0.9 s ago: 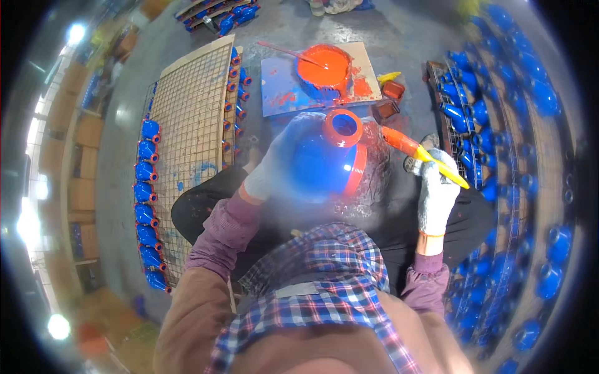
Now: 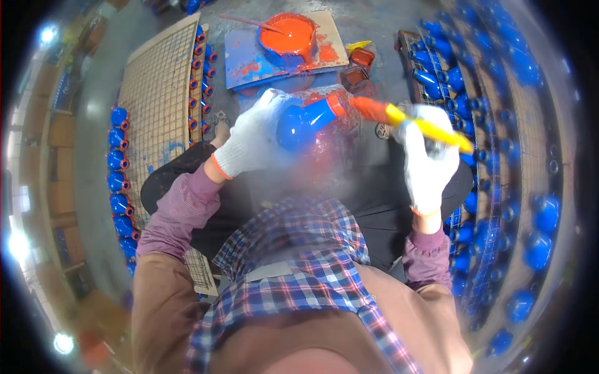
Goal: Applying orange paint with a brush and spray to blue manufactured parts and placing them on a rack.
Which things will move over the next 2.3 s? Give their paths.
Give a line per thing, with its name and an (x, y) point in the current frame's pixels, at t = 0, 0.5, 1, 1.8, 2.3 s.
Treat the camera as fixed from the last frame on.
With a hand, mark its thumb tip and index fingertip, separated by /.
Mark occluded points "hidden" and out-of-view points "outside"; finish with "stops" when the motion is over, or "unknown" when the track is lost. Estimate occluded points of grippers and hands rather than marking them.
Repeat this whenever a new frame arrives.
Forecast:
blue valve body with orange rims: (299, 133) (287, 136) (247, 95) (151, 261) hidden
yellow-handled paintbrush: (404, 120) (370, 104) (380, 89) (328, 39) (363, 19)
left hand: (300, 153)/(301, 104) (295, 139)/(294, 109) (213, 93)/(269, 83) (143, 253)/(141, 255) (155, 186)/(139, 181)
right hand: (396, 126)/(406, 110) (370, 109)/(374, 92) (381, 95)/(380, 82) (323, 55)/(319, 31) (360, 51)/(356, 48)

